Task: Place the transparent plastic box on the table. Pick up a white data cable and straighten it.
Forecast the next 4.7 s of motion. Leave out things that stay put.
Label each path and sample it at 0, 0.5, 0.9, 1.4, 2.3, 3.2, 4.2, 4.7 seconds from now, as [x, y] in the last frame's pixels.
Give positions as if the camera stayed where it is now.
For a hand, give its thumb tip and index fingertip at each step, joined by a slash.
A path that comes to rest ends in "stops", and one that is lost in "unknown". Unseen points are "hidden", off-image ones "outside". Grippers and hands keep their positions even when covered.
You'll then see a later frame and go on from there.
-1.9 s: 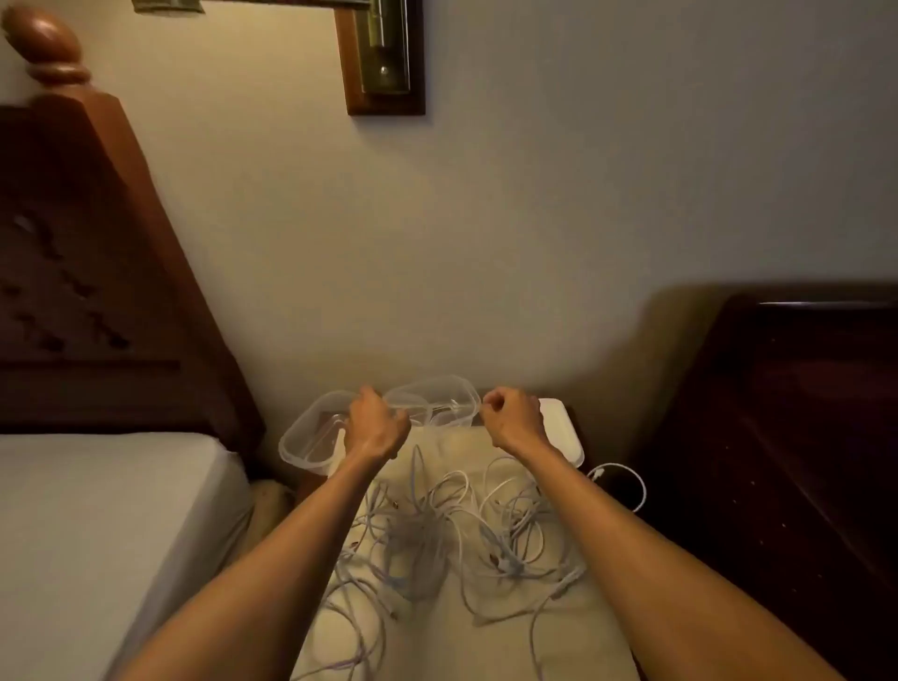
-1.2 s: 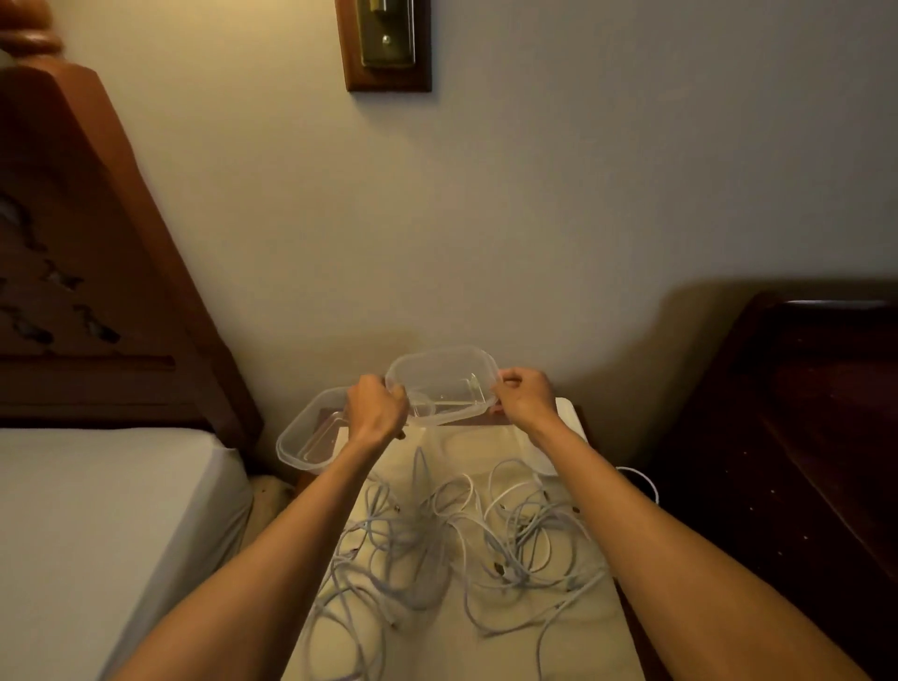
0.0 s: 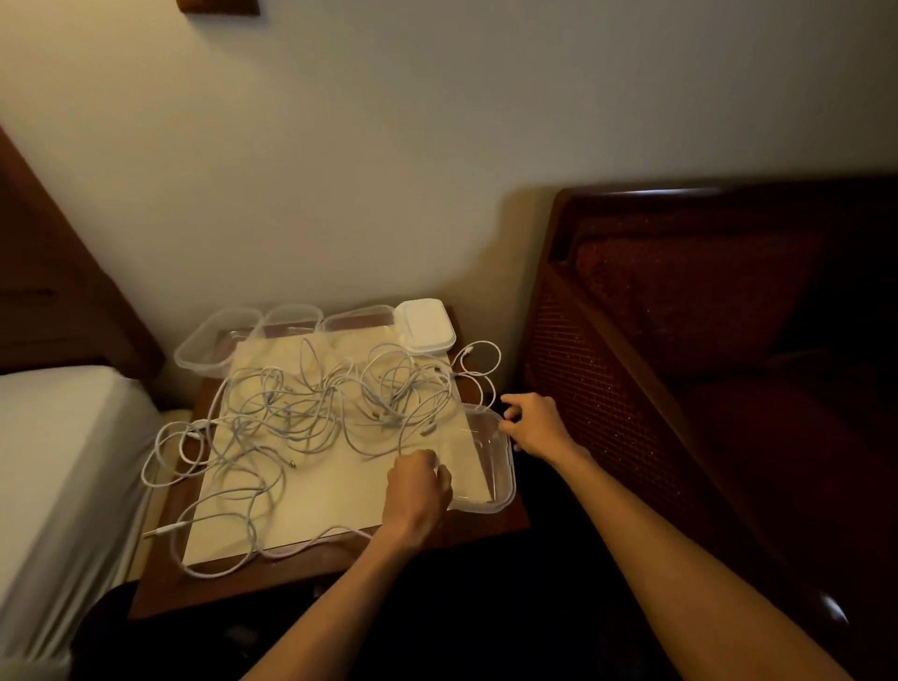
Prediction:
transparent plastic box: [474, 459] [477, 452] [430, 416] stops
white data cable: [337, 534] [337, 534] [411, 500] [327, 321] [276, 171] [285, 167] [248, 172] [282, 134]
left hand: [442, 464]/[441, 477] [451, 474]/[445, 504] [412, 416]/[404, 403] [320, 239]/[328, 253] [261, 172]/[268, 157] [236, 190]/[233, 181] [230, 172]/[228, 129] [245, 106]/[251, 134]
right hand: [500, 424]/[501, 400] [504, 440]/[498, 431] [449, 397]/[442, 380] [381, 327]/[381, 336] [309, 177]/[295, 188] [339, 109]/[305, 121] [310, 137]/[289, 164] [338, 151]/[327, 180]

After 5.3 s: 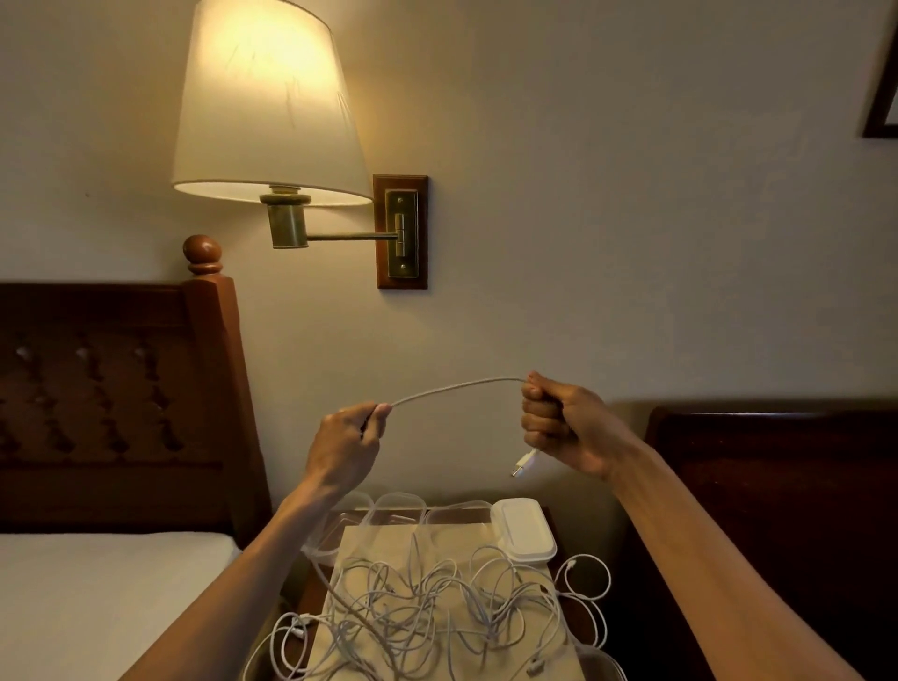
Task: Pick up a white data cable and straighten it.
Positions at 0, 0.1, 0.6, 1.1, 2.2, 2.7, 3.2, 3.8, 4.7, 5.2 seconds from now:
white data cable: [449, 388] [454, 394] [423, 334] [402, 431] [403, 403] [410, 409] [444, 433] [423, 458] [461, 445] [420, 417]
left hand: [386, 403]/[381, 438] [397, 418]/[390, 451] [407, 333]/[414, 367] [319, 355]/[337, 369] [397, 405]/[409, 400] [342, 440]/[358, 432] [425, 449]/[436, 465] [370, 451]/[369, 475] [450, 416]/[456, 435] [377, 475]/[383, 495]
right hand: [530, 373]/[539, 394] [541, 369]/[538, 384] [516, 394]/[521, 379] [481, 445]/[479, 469] [422, 393]/[413, 424] [474, 410]/[461, 425] [467, 446]/[457, 463] [476, 488]/[465, 489] [444, 530]/[449, 530] [457, 456]/[450, 455]

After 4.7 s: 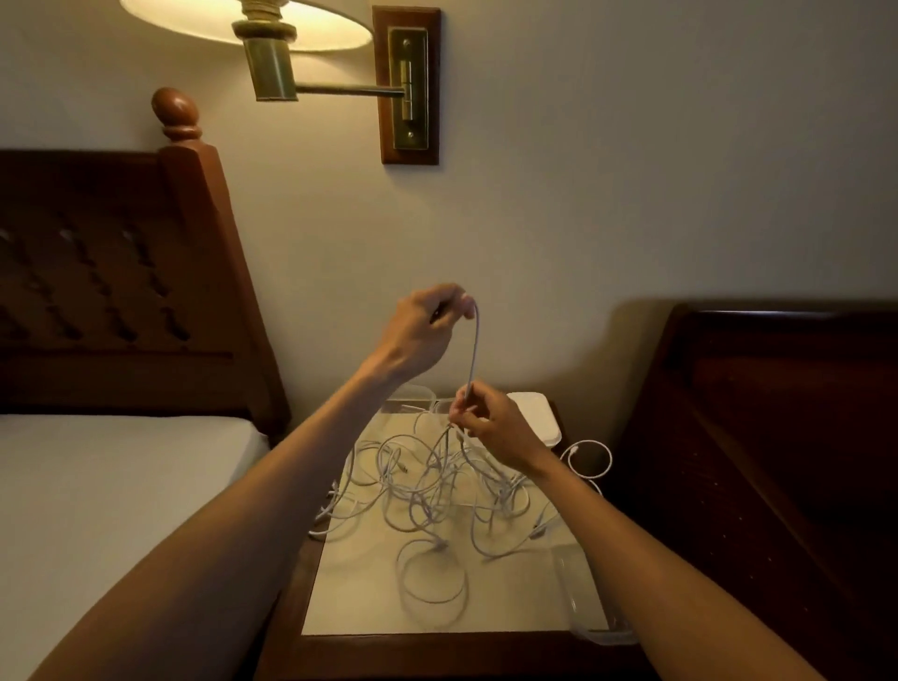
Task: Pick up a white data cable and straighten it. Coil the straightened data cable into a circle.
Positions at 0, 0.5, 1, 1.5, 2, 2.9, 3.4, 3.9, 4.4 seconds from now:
white data cable: [476, 330] [431, 302] [453, 324] [418, 358] [434, 399] [461, 161] [483, 203] [541, 222] [508, 256]
left hand: [466, 298]/[471, 318] [388, 359]/[394, 379] [433, 270]/[444, 293] [382, 357]/[374, 373] [382, 388]/[378, 419] [407, 248]/[416, 263] [413, 295]/[414, 314] [542, 209]/[532, 233] [503, 179]/[492, 209]
right hand: [455, 414]/[460, 413] [470, 343]/[463, 342] [445, 437]/[442, 439] [470, 381]/[466, 385] [508, 406]/[481, 400] [544, 216]/[523, 223] [613, 107]/[602, 110] [526, 176]/[500, 203] [524, 227]/[501, 247]

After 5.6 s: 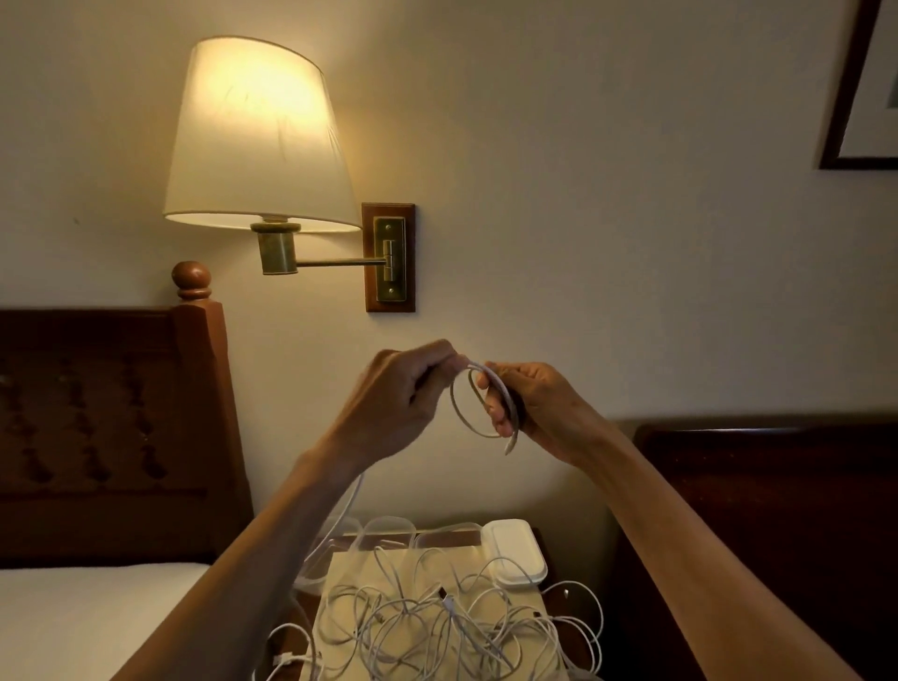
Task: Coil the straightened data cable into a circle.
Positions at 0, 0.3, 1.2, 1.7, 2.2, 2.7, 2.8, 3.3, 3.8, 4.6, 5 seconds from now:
white data cable: [483, 402] [465, 410] [451, 386] [520, 354] [489, 417] [467, 416] [467, 413] [500, 370] [477, 406] [451, 406] [457, 412]
left hand: [464, 357]/[460, 384] [443, 356]/[444, 383] [440, 332]/[447, 372] [398, 445]/[401, 469] [475, 404]/[469, 426] [459, 367]/[453, 383] [455, 362]/[453, 380] [388, 447]/[391, 472] [475, 427]/[464, 442] [451, 355]/[434, 376] [410, 379]/[404, 410]
right hand: [493, 363]/[475, 393] [481, 370]/[463, 398] [469, 349]/[457, 376] [546, 311]/[556, 323] [481, 376]/[469, 411] [481, 367]/[466, 400] [484, 363]/[477, 389] [518, 322]/[523, 336] [470, 366]/[459, 395] [467, 360]/[456, 389] [471, 366]/[461, 385]

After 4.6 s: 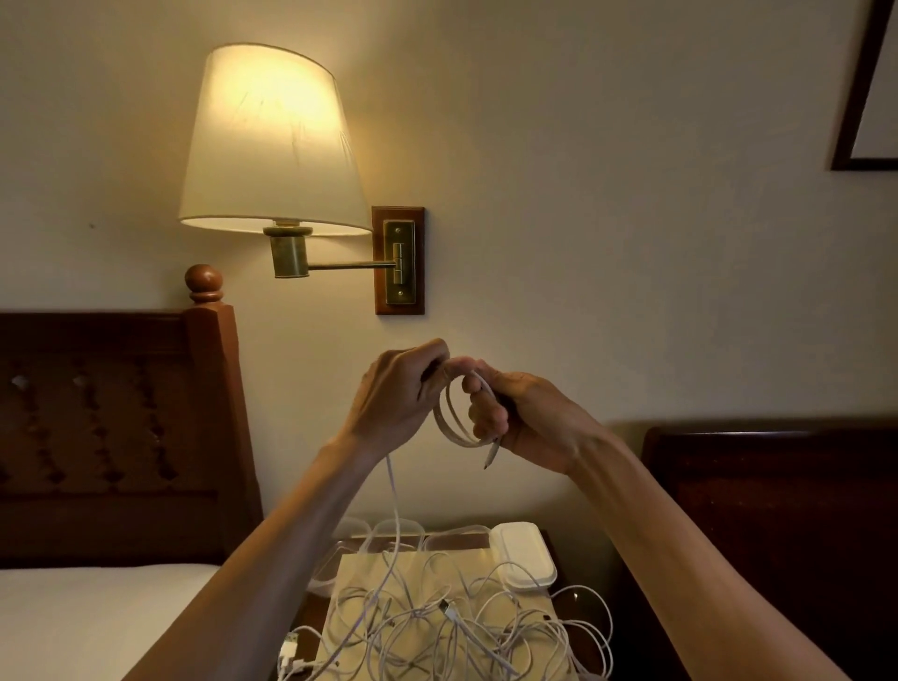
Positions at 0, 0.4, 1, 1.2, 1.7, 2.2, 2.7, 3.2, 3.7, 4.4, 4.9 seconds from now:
white data cable: [464, 409] [470, 414] [497, 378] [498, 392] [465, 430] [498, 381] [472, 423] [468, 435] [474, 436] [475, 419] [468, 428]
left hand: [465, 358]/[447, 379] [424, 382]/[417, 412] [383, 439]/[386, 458] [471, 480]/[451, 509] [464, 388]/[450, 400] [377, 400]/[384, 413] [494, 446]/[473, 471] [428, 411]/[442, 400] [455, 394]/[469, 393] [458, 416]/[468, 406] [439, 398]/[461, 405]
right hand: [481, 363]/[471, 392] [484, 369]/[475, 388] [517, 336]/[524, 348] [500, 348]/[490, 372] [476, 389]/[462, 421] [524, 337]/[527, 358] [466, 395]/[462, 431] [458, 392]/[457, 436] [483, 384]/[480, 420] [483, 352]/[462, 380] [479, 358]/[468, 396]

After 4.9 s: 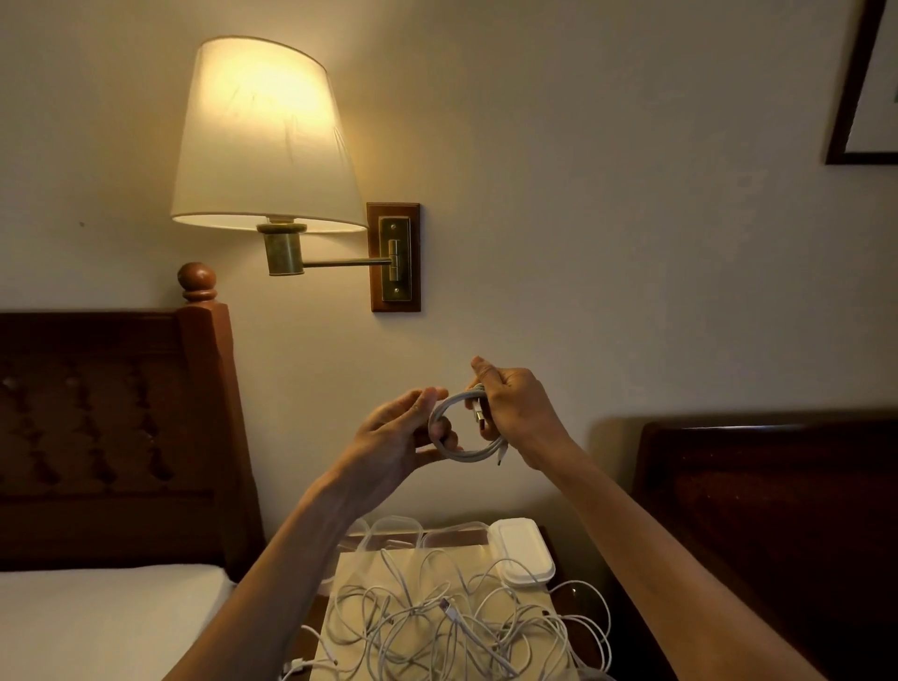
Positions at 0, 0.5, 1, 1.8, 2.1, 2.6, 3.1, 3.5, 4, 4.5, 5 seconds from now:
white data cable: [466, 425] [457, 434] [452, 428] [461, 451] [450, 444] [445, 430] [444, 436] [448, 425] [444, 425] [443, 436] [438, 437]
left hand: [437, 396]/[459, 402] [460, 428]/[461, 441] [434, 414]/[425, 433] [444, 440]/[446, 448] [439, 424]/[436, 438] [434, 402]/[434, 433] [427, 403]/[418, 437] [430, 404]/[427, 439] [432, 398]/[438, 430] [428, 406]/[432, 441] [429, 414]/[429, 441]
right hand: [477, 355]/[466, 393] [464, 367]/[454, 402] [448, 397]/[449, 403] [447, 410]/[445, 427] [439, 404]/[440, 402] [478, 411]/[464, 406] [475, 434]/[477, 421] [485, 401]/[482, 383] [472, 420]/[472, 412] [469, 406]/[467, 406] [468, 416]/[466, 426]

